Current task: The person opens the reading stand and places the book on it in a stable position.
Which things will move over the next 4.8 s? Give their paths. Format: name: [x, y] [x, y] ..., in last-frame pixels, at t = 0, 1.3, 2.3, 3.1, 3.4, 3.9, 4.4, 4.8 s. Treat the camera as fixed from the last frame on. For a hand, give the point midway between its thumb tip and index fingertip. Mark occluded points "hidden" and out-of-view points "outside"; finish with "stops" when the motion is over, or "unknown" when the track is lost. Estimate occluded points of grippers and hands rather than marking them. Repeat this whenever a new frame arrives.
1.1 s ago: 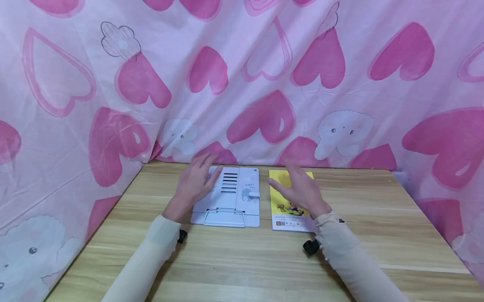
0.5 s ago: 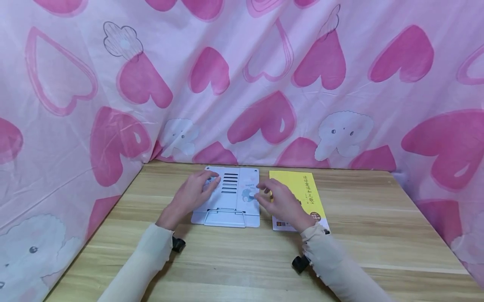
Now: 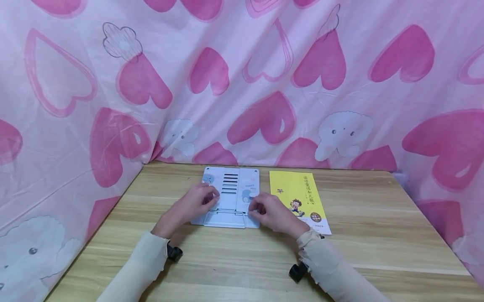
light blue metal reading stand: [228, 195] [229, 196] [228, 196] [228, 195] [230, 192] [230, 184] stops
left hand: [218, 202] [208, 222] [195, 187] [200, 187] [199, 189] [199, 183] [202, 181] [204, 177]
right hand: [248, 216] [245, 223] [261, 199] [260, 198] [261, 194] [260, 192] stops

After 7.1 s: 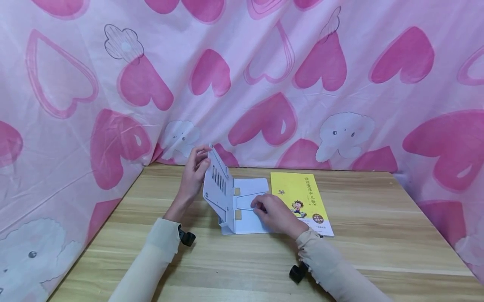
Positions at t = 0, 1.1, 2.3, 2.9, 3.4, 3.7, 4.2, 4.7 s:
light blue metal reading stand: [227, 195] [230, 193] [249, 195] stops
left hand: [209, 153] [215, 150] [260, 155] [251, 158] [247, 168] [247, 168] [245, 168] [240, 167]
right hand: [253, 210] [258, 209] [261, 213] [260, 219] [250, 222] [245, 228] [248, 226] [250, 227]

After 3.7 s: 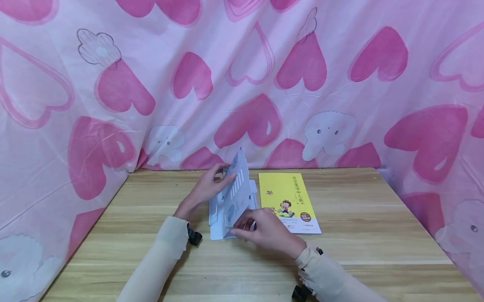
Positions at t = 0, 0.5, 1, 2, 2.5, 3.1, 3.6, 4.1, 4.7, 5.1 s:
light blue metal reading stand: [234, 195] [233, 195] [233, 194] [231, 194] [230, 190] [231, 184] [231, 183] [229, 179] stops
left hand: [233, 170] [231, 169] [226, 169] [217, 177] [207, 175] [198, 179] [200, 182] [200, 179] [216, 185] [255, 200]
right hand: [232, 231] [235, 229] [237, 229] [240, 225] [252, 215] [262, 197] [264, 191] [262, 192] [292, 184] [299, 199]

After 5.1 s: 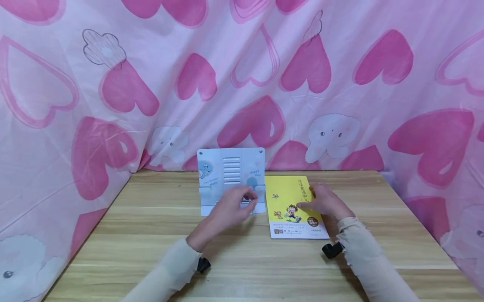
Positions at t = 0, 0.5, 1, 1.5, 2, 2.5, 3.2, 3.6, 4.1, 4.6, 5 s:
yellow children's book: [293, 205] [293, 205] [294, 205] [294, 205] [295, 205] [296, 202] [292, 193] [286, 180] [267, 163] [250, 156] [237, 151]
left hand: [258, 202] [283, 209] [281, 209] [282, 212] [281, 208] [279, 208] [274, 201] [263, 188] [243, 173] [226, 168] [212, 165]
right hand: [302, 201] [302, 203] [304, 203] [306, 203] [307, 203] [306, 203] [303, 200] [301, 186] [296, 180] [278, 175] [267, 169]

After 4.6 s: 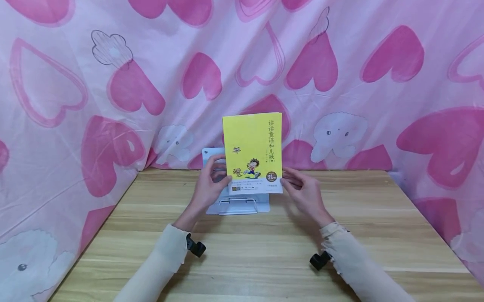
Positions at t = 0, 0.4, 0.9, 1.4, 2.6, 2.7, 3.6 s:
light blue metal reading stand: [236, 181] [236, 181] [236, 181] [236, 181] [236, 181] [236, 181] [248, 178]
yellow children's book: [254, 155] [241, 151] [238, 152] [236, 164] [236, 172] [236, 172] [248, 170]
left hand: [230, 167] [216, 164] [213, 165] [212, 175] [206, 177] [207, 177] [217, 175]
right hand: [283, 175] [271, 168] [267, 174] [265, 180] [264, 180] [265, 179] [279, 186]

